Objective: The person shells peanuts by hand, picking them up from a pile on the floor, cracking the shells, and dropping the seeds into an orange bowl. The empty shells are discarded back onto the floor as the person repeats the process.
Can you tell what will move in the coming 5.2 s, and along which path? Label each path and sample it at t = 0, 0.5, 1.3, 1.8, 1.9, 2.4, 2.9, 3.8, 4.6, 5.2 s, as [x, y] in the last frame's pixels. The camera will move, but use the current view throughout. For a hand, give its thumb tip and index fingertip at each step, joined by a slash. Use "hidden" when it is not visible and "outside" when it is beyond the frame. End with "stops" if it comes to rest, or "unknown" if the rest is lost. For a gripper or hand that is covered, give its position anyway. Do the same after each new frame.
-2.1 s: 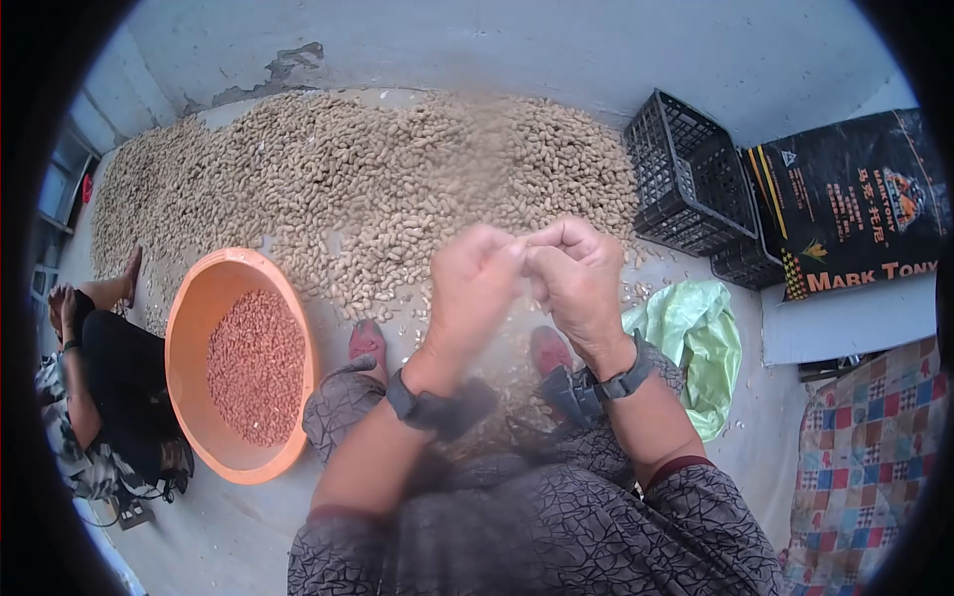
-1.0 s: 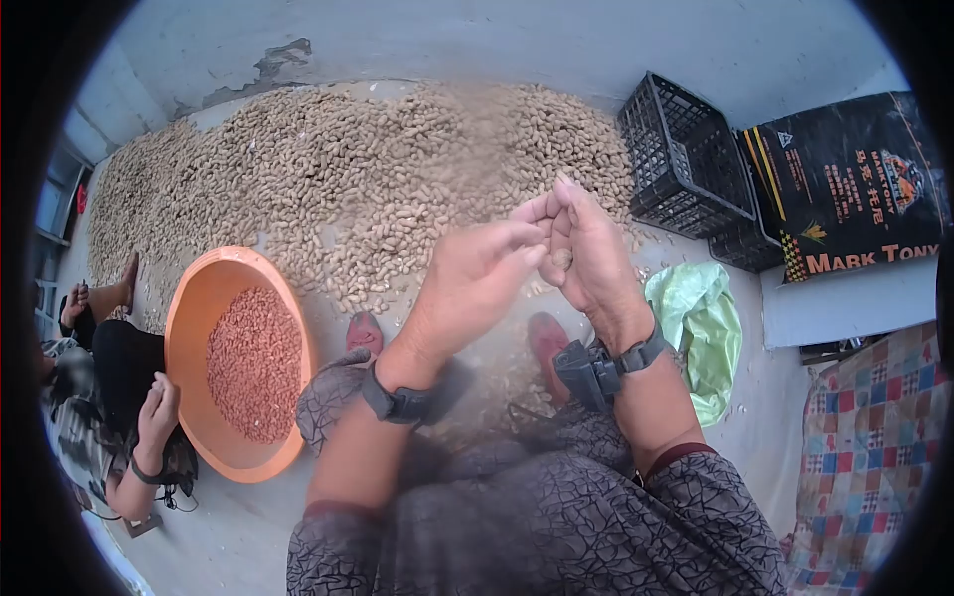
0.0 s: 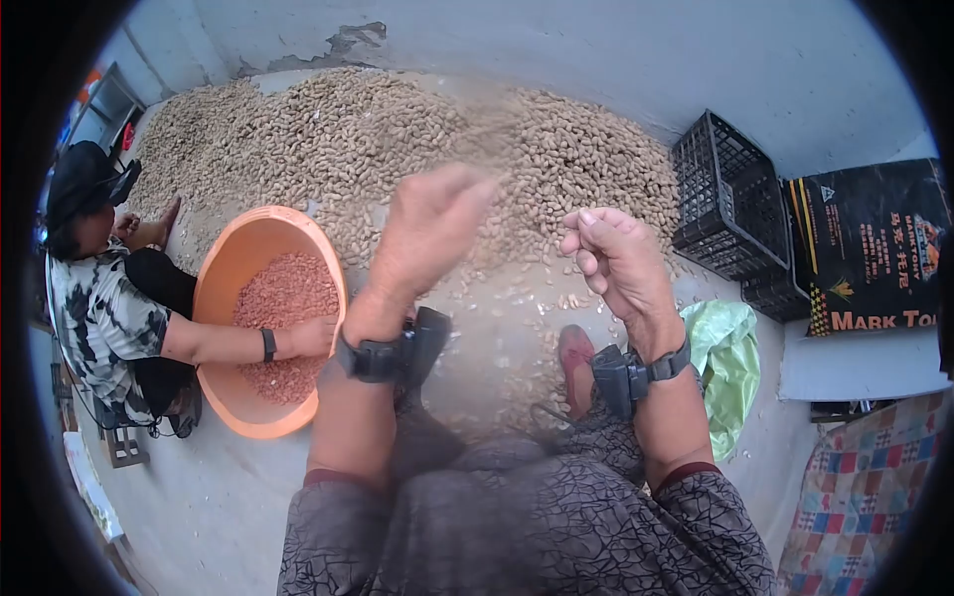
peanut pod: [589, 245] [575, 232] [594, 218] [589, 215] [593, 220] [607, 233] [605, 230] [613, 226] [581, 207] [618, 230]
left hand: [489, 185]/[489, 189] [285, 214]/[274, 220] [585, 208]/[595, 203] [581, 210]/[603, 202] [584, 221]/[608, 219] [615, 251]/[623, 254] [596, 235]/[617, 233] [611, 229]/[640, 224] [578, 202]/[604, 184] [603, 240]/[634, 236]
right hand: [585, 218]/[569, 224] [583, 222]/[564, 212] [610, 218]/[595, 200] [580, 228]/[575, 193] [583, 229]/[571, 199] [600, 226]/[584, 209] [594, 236]/[579, 212] [604, 223]/[578, 222] [602, 224]/[585, 185] [608, 236]/[586, 220]

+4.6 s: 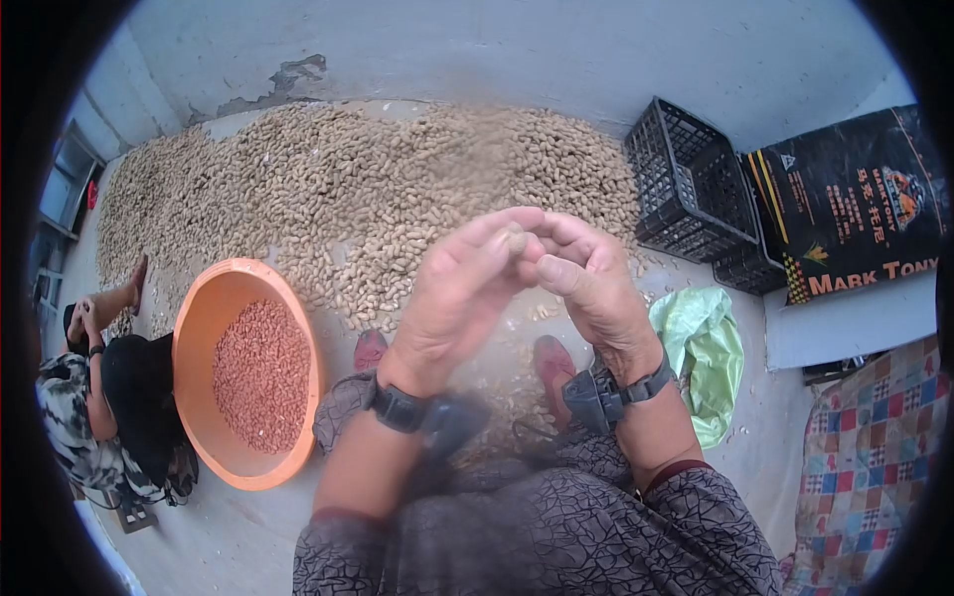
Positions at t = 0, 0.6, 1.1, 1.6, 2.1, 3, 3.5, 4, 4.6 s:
peanut pod: [513, 240] [555, 259] [548, 272] [550, 273] [550, 261] hidden hidden hidden hidden
left hand: [507, 238]/[537, 210] [538, 274]/[574, 262] [545, 266]/[570, 256] [558, 300]/[576, 281] [546, 263]/[572, 253] [511, 248]/[520, 245] [509, 301]/[508, 277] [496, 338]/[492, 298] [462, 326]/[467, 296]
right hand: [536, 256]/[517, 214] [544, 269]/[521, 252] [533, 289]/[514, 256] [532, 281]/[515, 265] [529, 271]/[512, 256] [532, 290]/[537, 296] [522, 342]/[523, 345] [518, 305]/[520, 305] [490, 276]/[489, 270]

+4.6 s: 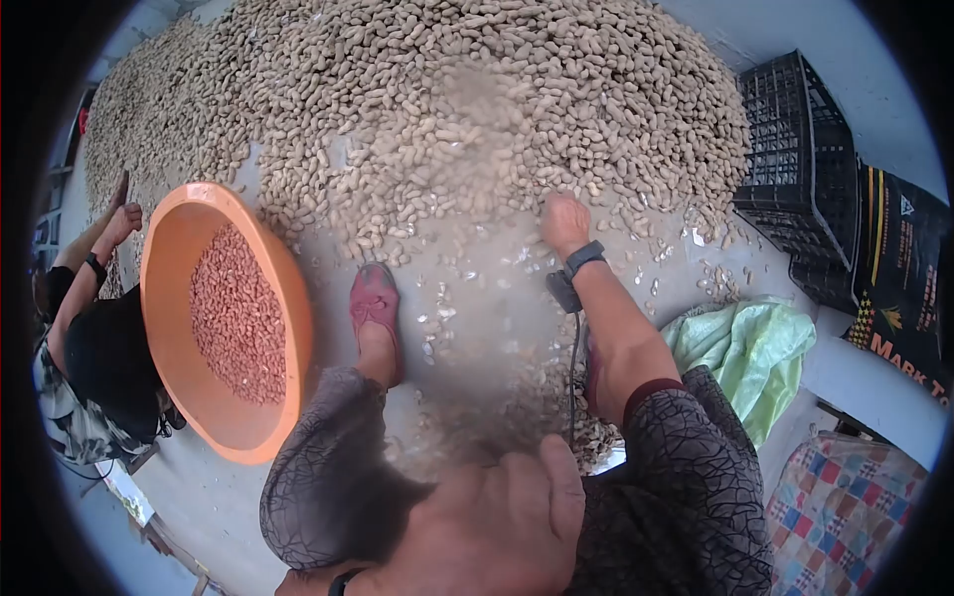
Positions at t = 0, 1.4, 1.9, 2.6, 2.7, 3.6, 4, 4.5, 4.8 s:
handful of peanut pods: hidden [545, 218] [540, 196] [536, 211] [536, 207] outside [629, 525] outside outside
left hand: [533, 493]/[556, 443] [461, 506]/[471, 457] [426, 488]/[436, 438] [442, 513]/[445, 466] [457, 512]/[461, 468] [361, 572]/[399, 493] outside outside/[760, 584] outside/[762, 587]
right hand: [550, 214]/[550, 204] [548, 205]/[537, 200] [524, 195]/[550, 190] [539, 191]/[533, 193] [544, 185]/[536, 186] outside [624, 533]/[573, 457] unknown

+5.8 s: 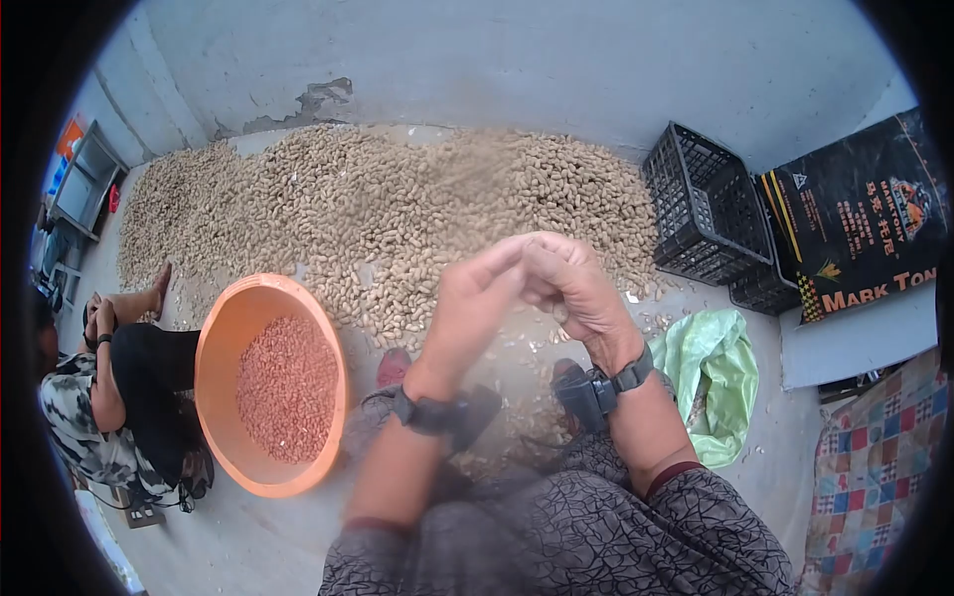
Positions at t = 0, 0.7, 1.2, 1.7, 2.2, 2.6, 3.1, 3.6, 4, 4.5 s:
peanut pod: [526, 253] [513, 263] [515, 254] [503, 267] [520, 272] [513, 266] [532, 270] hidden hidden hidden
left hand: [526, 275]/[540, 241] [505, 256]/[523, 242] [513, 255]/[526, 243] [491, 253]/[507, 248] [500, 245]/[523, 241] [497, 248]/[525, 266] [478, 248]/[497, 253] [547, 279]/[563, 276] [500, 247]/[519, 266] [506, 248]/[529, 255]
right hand: [529, 253]/[508, 259] [502, 279]/[500, 267] [522, 259]/[523, 272] [512, 264]/[511, 278] [530, 259]/[517, 264] [523, 272]/[521, 265] [548, 252]/[540, 259] [540, 227]/[514, 261] [530, 251]/[522, 253] [545, 249]/[537, 246]

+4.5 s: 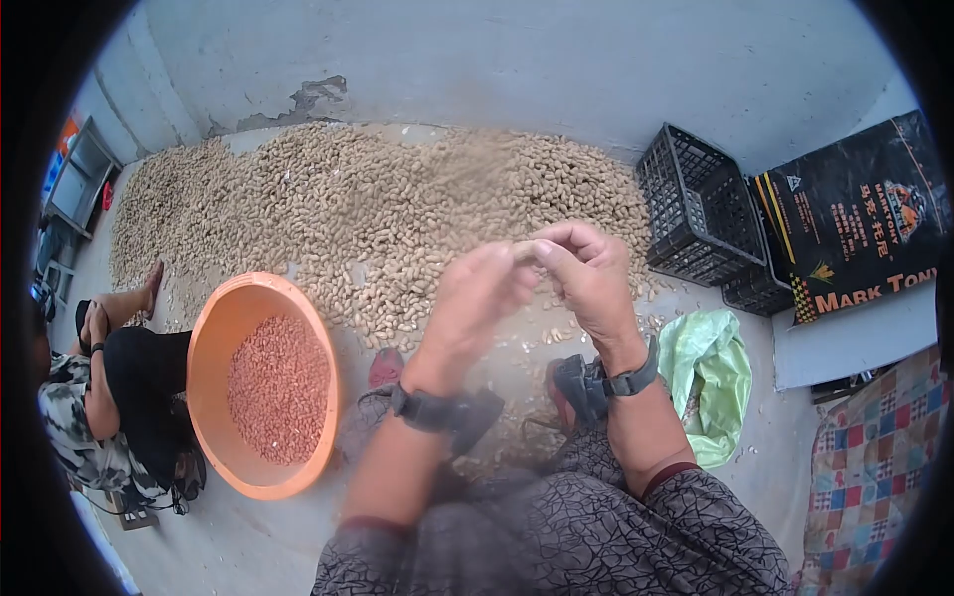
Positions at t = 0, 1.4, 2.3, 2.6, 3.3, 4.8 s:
peanut pod: [523, 250] [541, 259] [521, 254] [513, 260] [504, 268] hidden
left hand: [502, 247]/[526, 254] [544, 275]/[565, 271] [513, 257]/[529, 242] [502, 260]/[519, 247] [493, 257]/[508, 268] [501, 253]/[520, 255]
right hand: [542, 248]/[533, 245] [535, 253]/[515, 254] [530, 240]/[524, 262] [523, 256]/[513, 266] [502, 272]/[510, 268] [533, 250]/[526, 248]

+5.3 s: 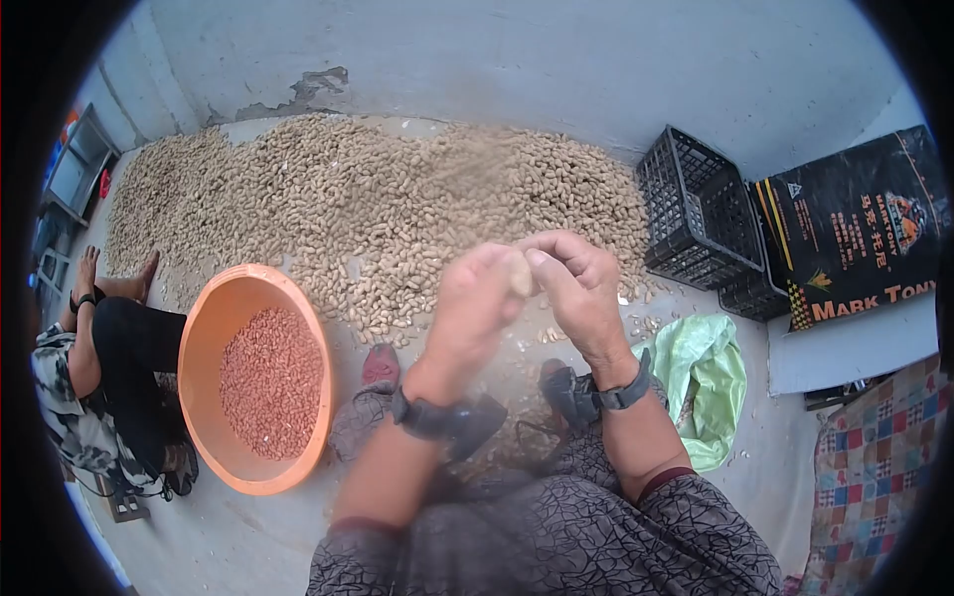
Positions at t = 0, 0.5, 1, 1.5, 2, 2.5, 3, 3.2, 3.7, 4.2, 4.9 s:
peanut pod: [520, 273] [520, 261] [519, 249] [537, 253] [538, 251] [540, 253] [517, 251] [516, 253] [507, 266] [505, 267] [529, 263]
left hand: [510, 251]/[527, 259] [478, 253]/[499, 254] [513, 250]/[536, 235] [532, 260]/[556, 250] [530, 257]/[554, 247] [525, 266]/[544, 271] [505, 249]/[527, 249] [507, 255]/[529, 251] [485, 242]/[515, 238] [485, 243]/[514, 275] [500, 261]/[513, 268]
right hand: [536, 255]/[526, 255] [508, 265]/[507, 260] [530, 250]/[533, 222] [538, 255]/[513, 257] [539, 248]/[522, 257] [526, 261]/[521, 275] [520, 253]/[513, 268] [523, 250]/[517, 268] [523, 253]/[509, 254] [512, 276]/[516, 266] [524, 264]/[521, 259]

